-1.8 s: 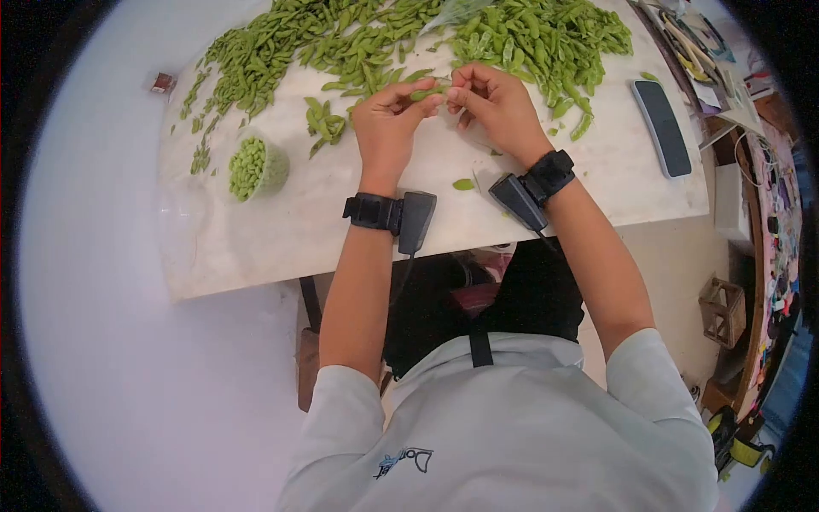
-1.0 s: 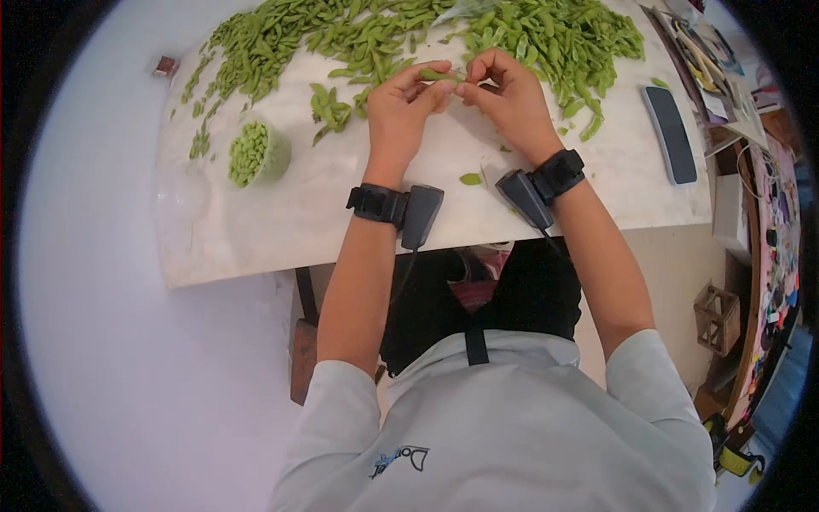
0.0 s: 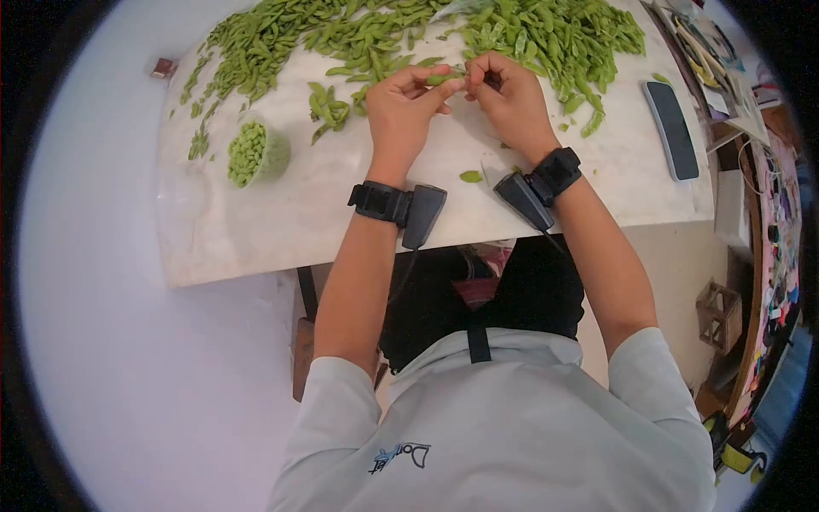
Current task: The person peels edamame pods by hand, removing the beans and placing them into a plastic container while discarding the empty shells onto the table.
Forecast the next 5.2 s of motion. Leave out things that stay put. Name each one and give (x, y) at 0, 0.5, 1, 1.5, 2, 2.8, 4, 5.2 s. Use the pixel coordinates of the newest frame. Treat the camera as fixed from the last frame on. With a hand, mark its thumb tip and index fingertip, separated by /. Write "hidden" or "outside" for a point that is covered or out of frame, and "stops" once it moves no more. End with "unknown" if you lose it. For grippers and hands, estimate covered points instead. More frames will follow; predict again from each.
left hand: (457, 81)/(448, 70) (457, 81)/(448, 72) (455, 83)/(446, 68) (458, 80)/(445, 69) (455, 81)/(450, 64) (462, 87)/(453, 89) (451, 81)/(452, 71) (448, 82)/(448, 71)
right hand: (469, 83)/(473, 82) (465, 79)/(471, 76) (464, 77)/(471, 72) (463, 79)/(463, 74) (464, 75)/(460, 65) (466, 77)/(471, 74) (463, 80)/(462, 72) (462, 79)/(458, 62)

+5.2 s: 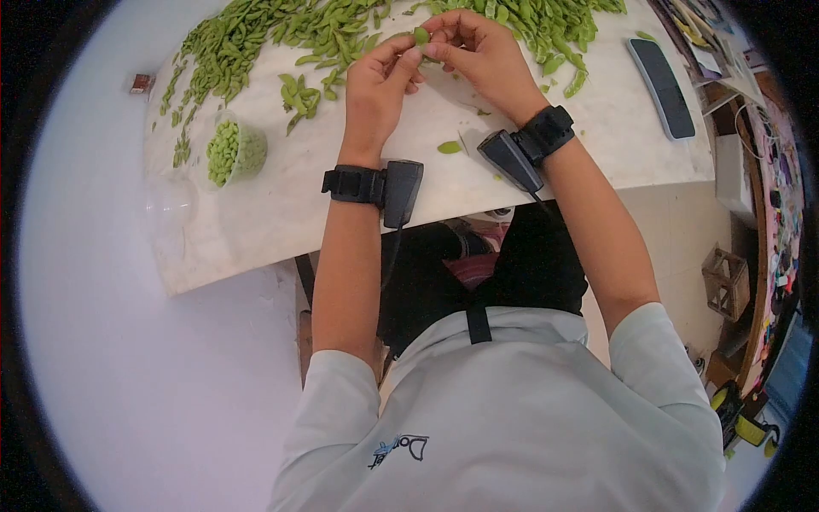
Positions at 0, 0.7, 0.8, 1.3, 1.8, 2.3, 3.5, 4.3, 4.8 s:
green edamame pod: (421, 37) (360, 32) (383, 31) (412, 38) (407, 40) (408, 48) (424, 31) (428, 39) (417, 49)
left hand: (414, 53)/(415, 43) (375, 43)/(375, 44) (391, 41)/(392, 41) (416, 53)/(420, 45) (411, 52)/(410, 44) (419, 59)/(419, 48) (422, 54)/(416, 40) (409, 50)/(406, 42) (396, 46)/(396, 38)
right hand: (427, 47)/(422, 32) (451, 23)/(447, 22) (444, 20)/(442, 16) (429, 46)/(424, 25) (419, 60)/(416, 34) (423, 61)/(418, 35) (426, 51)/(424, 32) (426, 44)/(414, 38) (428, 40)/(421, 45)

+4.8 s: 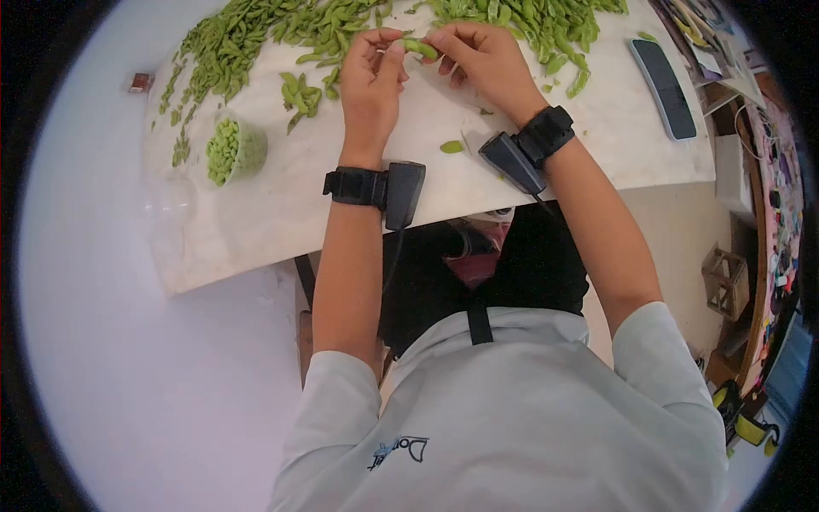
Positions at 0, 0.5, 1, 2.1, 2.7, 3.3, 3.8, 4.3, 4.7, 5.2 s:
green edamame pod: (420, 47) (400, 45) (393, 40) (393, 45) (434, 52) (437, 55) (427, 59) (418, 53) (413, 41) (414, 46)
left hand: (399, 44)/(398, 37) (407, 47)/(406, 38) (402, 42)/(409, 42) (408, 47)/(413, 43) (421, 53)/(425, 39) (423, 56)/(431, 43) (415, 59)/(429, 48) (367, 55)/(376, 39) (376, 47)/(381, 41) (409, 44)/(403, 41)
right hand: (431, 39)/(424, 44) (425, 50)/(421, 46) (423, 49)/(424, 70) (421, 45)/(426, 71) (442, 41)/(448, 71) (444, 45)/(451, 75) (438, 49)/(447, 77) (437, 43)/(445, 75) (434, 39)/(425, 61) (424, 50)/(432, 68)

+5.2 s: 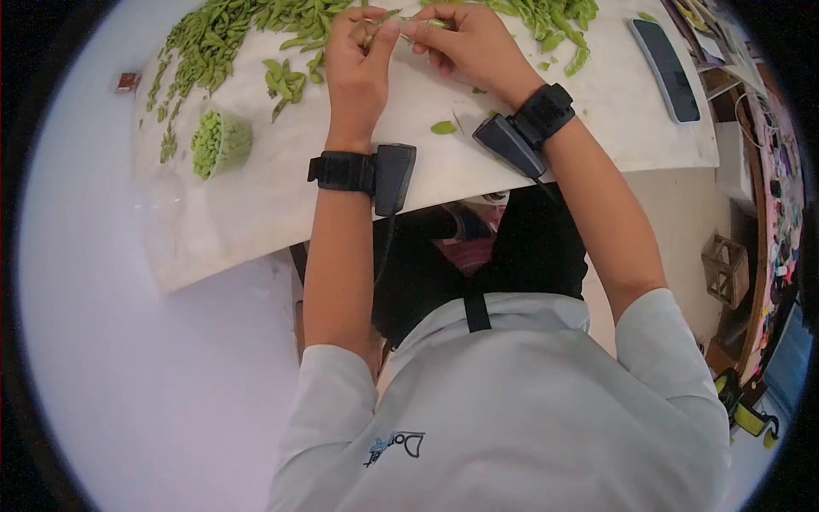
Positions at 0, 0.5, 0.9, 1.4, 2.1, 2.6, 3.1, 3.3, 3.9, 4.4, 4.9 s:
green edamame pod: (399, 23) (407, 22) (404, 22) (399, 23) (411, 25) (414, 27) (426, 32) (420, 40) (418, 36) (407, 24) (410, 23)
left hand: (394, 21)/(388, 19) (404, 28)/(406, 28) (350, 26)/(362, 27) (354, 33)/(373, 33) (402, 30)/(399, 29) (404, 29)/(402, 25) (416, 37)/(412, 19) (416, 34)/(412, 15) (414, 37)/(408, 15) (399, 26)/(400, 15) (401, 27)/(400, 21)
right hand: (410, 27)/(419, 46) (418, 22)/(428, 40) (422, 15)/(425, 45) (423, 9)/(411, 15) (424, 11)/(427, 29) (428, 10)/(438, 33) (421, 12)/(425, 38) (420, 11)/(430, 39) (414, 19)/(424, 44) (414, 27)/(414, 45) (418, 28)/(416, 47)

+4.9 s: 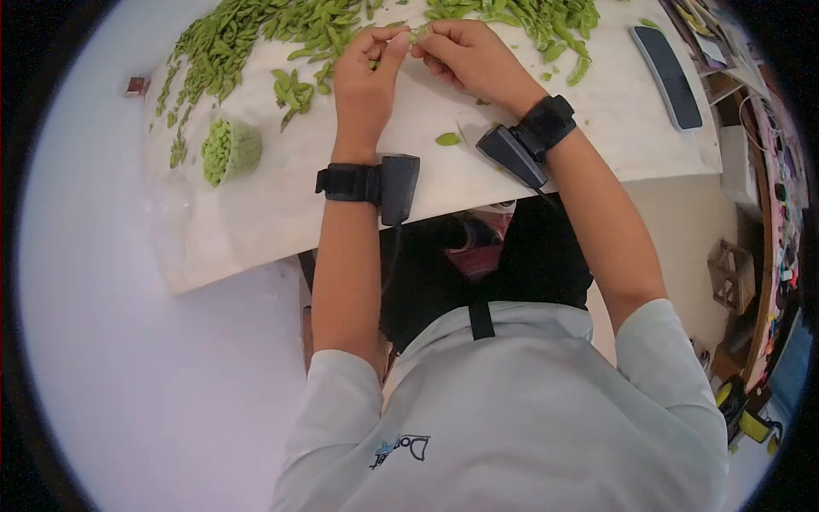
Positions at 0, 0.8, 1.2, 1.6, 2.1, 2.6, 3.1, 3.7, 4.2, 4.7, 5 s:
left hand: (405, 39)/(405, 34) (410, 44)/(410, 26) (395, 36)/(405, 30) (402, 46)/(410, 36) (399, 54)/(411, 44) (381, 40)/(397, 36) (397, 38)/(403, 28) (380, 44)/(389, 62) (179, 126)/(190, 120) (203, 146)/(208, 130) (266, 74)/(268, 66)
right hand: (422, 41)/(420, 60) (418, 49)/(429, 56) (414, 53)/(416, 49) (417, 53)/(424, 54) (410, 59)/(422, 60) (414, 56)/(424, 66) (418, 49)/(426, 59) outside (456, 13)/(445, 28) (452, 15)/(434, 36) (454, 12)/(445, 33)

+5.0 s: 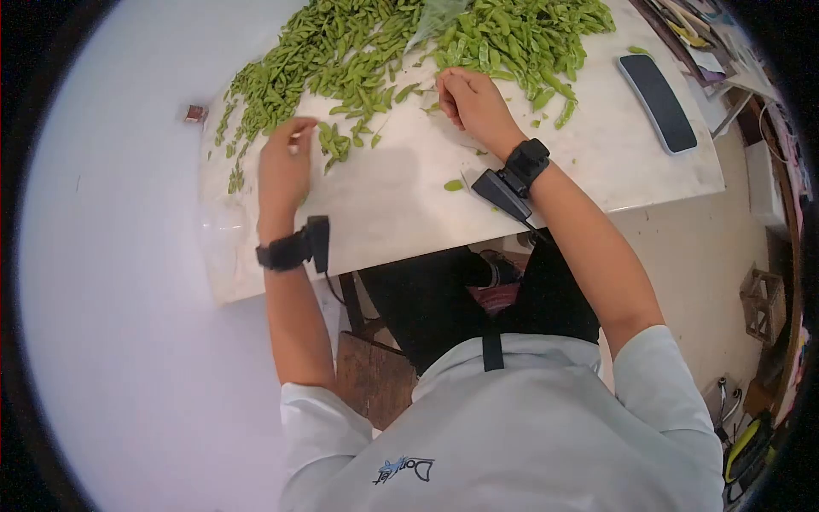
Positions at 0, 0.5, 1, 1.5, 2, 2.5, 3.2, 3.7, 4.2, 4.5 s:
green edamame pod: hidden hidden (358, 105) (402, 85) (406, 93) (398, 95) (404, 101) (411, 101) (421, 104) (399, 90)
left hand: (310, 131)/(312, 123) (366, 106)/(356, 105) (376, 104)/(368, 97) (402, 91)/(402, 82) (408, 101)/(404, 97) (401, 96)/(404, 94) (415, 105)/(411, 96) (423, 105)/(416, 95) (423, 107)/(419, 98) (415, 99)/(409, 87)
right hand: (447, 79)/(442, 97) (438, 75)/(441, 98) (423, 90)/(421, 81) (424, 95)/(427, 92) (422, 102)/(432, 109) (418, 103)/(425, 107) (420, 98)/(433, 119) (428, 90)/(436, 111) (429, 94)/(446, 112) (421, 90)/(431, 108)

